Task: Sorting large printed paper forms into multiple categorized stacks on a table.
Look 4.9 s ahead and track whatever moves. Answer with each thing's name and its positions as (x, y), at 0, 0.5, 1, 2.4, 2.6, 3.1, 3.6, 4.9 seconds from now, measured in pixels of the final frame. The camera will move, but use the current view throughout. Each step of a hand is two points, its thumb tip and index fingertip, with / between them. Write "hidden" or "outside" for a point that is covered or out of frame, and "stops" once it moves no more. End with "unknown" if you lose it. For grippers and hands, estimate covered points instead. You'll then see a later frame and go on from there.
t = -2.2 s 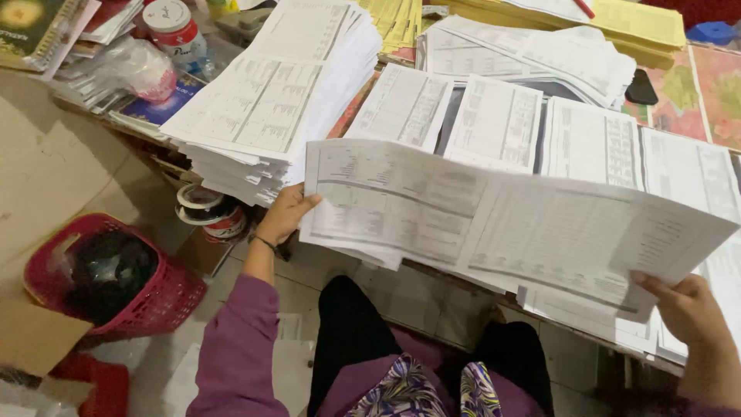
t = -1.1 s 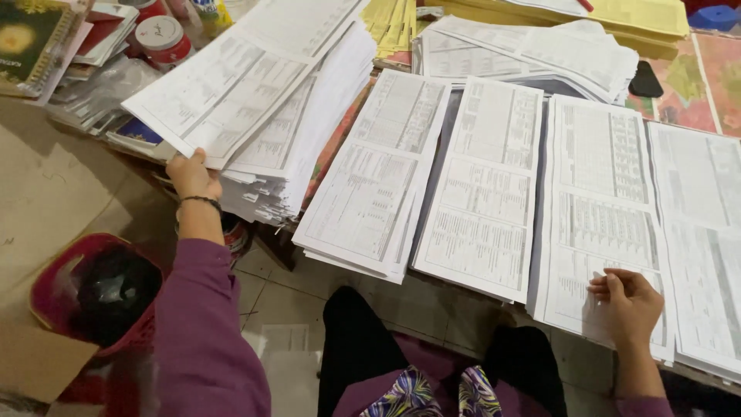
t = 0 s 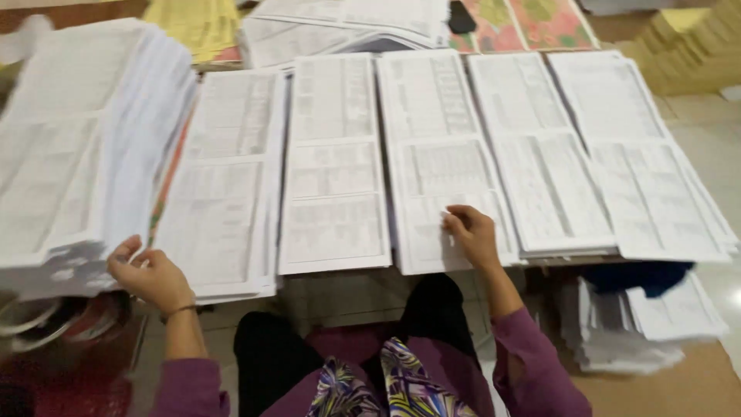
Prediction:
set of long printed forms: (631, 151) (631, 151) (613, 142) (572, 139) (525, 122) (467, 134) (400, 124) (397, 93)
left hand: (144, 259)/(134, 243) (487, 233)/(486, 204) (535, 251)/(536, 252) (455, 255)/(443, 227) (430, 273)/(428, 257) (392, 233)/(384, 211) (318, 263)/(319, 259) (344, 249)/(345, 246)
right hand: (447, 216)/(446, 211) (648, 273)/(652, 247) (612, 222)/(605, 213) (666, 183)/(711, 151) (541, 190)/(531, 191) (508, 198)/(497, 191) (356, 237)/(351, 240) (431, 127)/(418, 136)

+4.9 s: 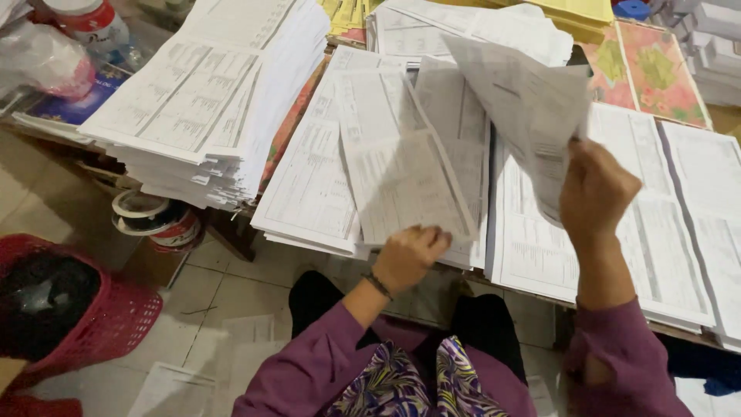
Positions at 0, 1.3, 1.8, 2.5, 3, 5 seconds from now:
set of long printed forms: (527, 114) (404, 179) (381, 229) (453, 173) (427, 205) (431, 191)
left hand: (443, 239)/(446, 237) (384, 281)/(379, 258) (221, 279)/(229, 249) (247, 165)/(207, 194) (271, 166)/(267, 157) (250, 206)/(255, 202)
right hand: (587, 151)/(570, 156) (404, 284)/(401, 240) (610, 220)/(568, 215) (636, 231)/(639, 214) (589, 222)/(585, 208) unknown

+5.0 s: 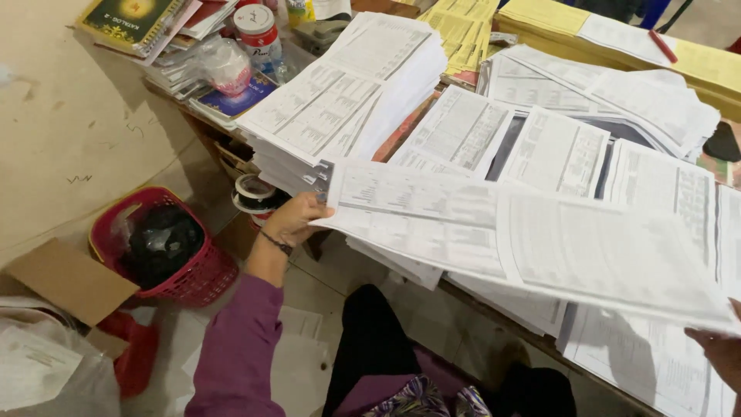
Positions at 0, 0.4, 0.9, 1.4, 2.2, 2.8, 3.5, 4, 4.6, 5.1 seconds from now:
set of long printed forms: (509, 237) (365, 64) (346, 79) (340, 80) stops
set of long printed forms: outside outside outside outside outside outside outside (694, 293) (643, 227) (540, 202)
left hand: (337, 209)/(342, 207) (285, 152)/(280, 139) (306, 152)/(297, 134) (345, 190)/(344, 173) (575, 297)/(584, 285) outside (629, 386)/(638, 352) (600, 357)/(607, 347) (472, 297)/(474, 293) (409, 279)/(408, 236)

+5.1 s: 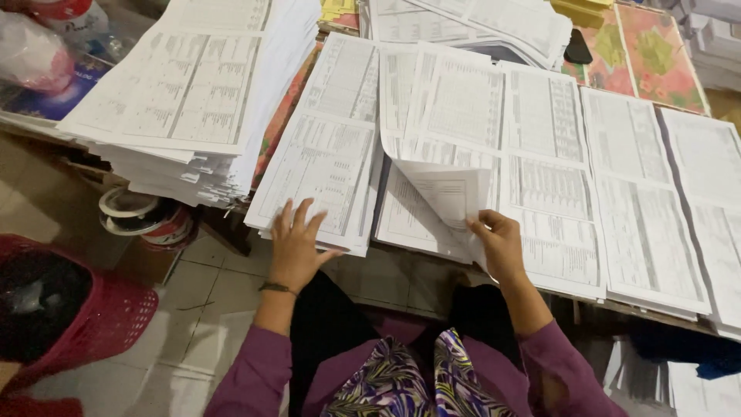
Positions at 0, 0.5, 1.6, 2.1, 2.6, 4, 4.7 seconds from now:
set of long printed forms: (446, 141) (509, 127) (415, 172) (403, 183) (371, 189) (412, 194) (409, 225)
left hand: (341, 253)/(327, 210) (312, 174)/(320, 169) (357, 274)/(363, 272) (355, 289)/(365, 280) (297, 284)/(294, 263) (258, 168)/(253, 149) (287, 191)/(279, 176)
right hand: (465, 218)/(462, 220) (574, 159)/(583, 151) (442, 249)/(426, 226) (362, 303)/(356, 265) (480, 253)/(479, 236) (577, 229)/(574, 213) (540, 239)/(546, 237)

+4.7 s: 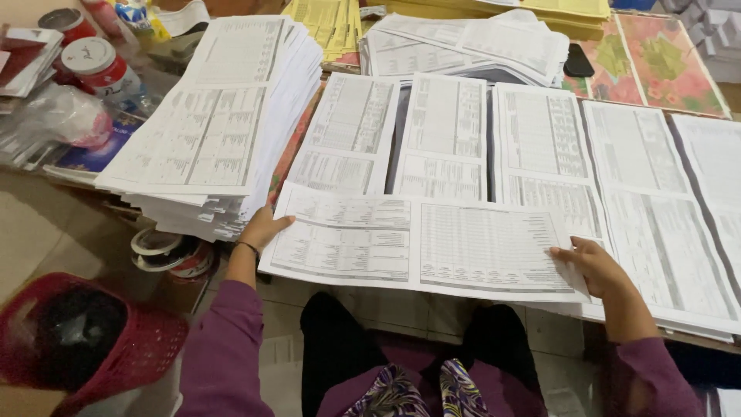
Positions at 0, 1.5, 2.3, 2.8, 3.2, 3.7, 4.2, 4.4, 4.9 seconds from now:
set of long printed forms: (214, 95) (214, 95) (200, 101) (196, 101) (169, 95) stops
set of long printed forms: (419, 243) (447, 252) (443, 250) (442, 249) (443, 250) (442, 254) (326, 114) (200, 78) (196, 92)
left hand: (297, 218)/(290, 204) (185, 208)/(193, 200) (162, 182)/(154, 187) (179, 188)/(170, 201) (276, 249)/(274, 266) (301, 239)/(307, 223) (149, 225)/(154, 205) (116, 214)/(108, 204) (159, 187)/(151, 178)
right hand: (550, 251)/(557, 249) (565, 271)/(558, 245) (564, 266)/(563, 260) (568, 266)/(569, 265) (568, 266)/(567, 267) (573, 264)/(574, 266) (564, 229)/(542, 234) (542, 250)/(539, 249) (545, 248)/(540, 246)

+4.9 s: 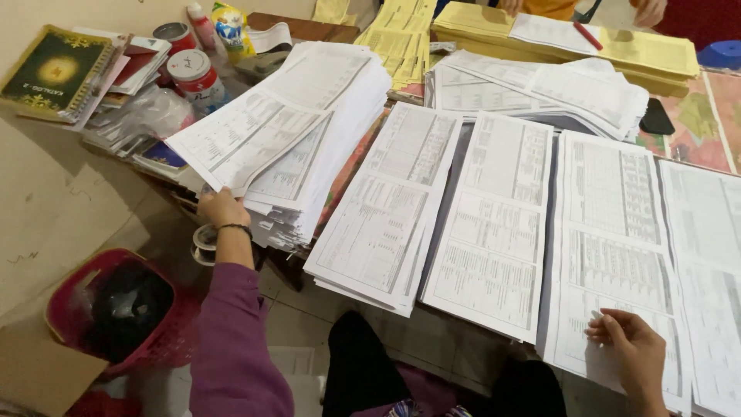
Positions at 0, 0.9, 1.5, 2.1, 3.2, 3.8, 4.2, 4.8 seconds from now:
set of long printed forms: hidden outside outside outside outside (737, 252) (639, 255) (584, 212)
left hand: (228, 192)/(223, 183) (294, 223)/(291, 203) (703, 384)/(721, 357) (690, 389)/(690, 390) (720, 379)/(727, 366) (560, 360)/(560, 342) (572, 330)/(574, 309) (449, 307)/(450, 302)
right hand: (607, 317)/(600, 314) (610, 323)/(607, 318) outside outside outside outside/(728, 334) (621, 344)/(618, 342) (536, 293)/(520, 286)

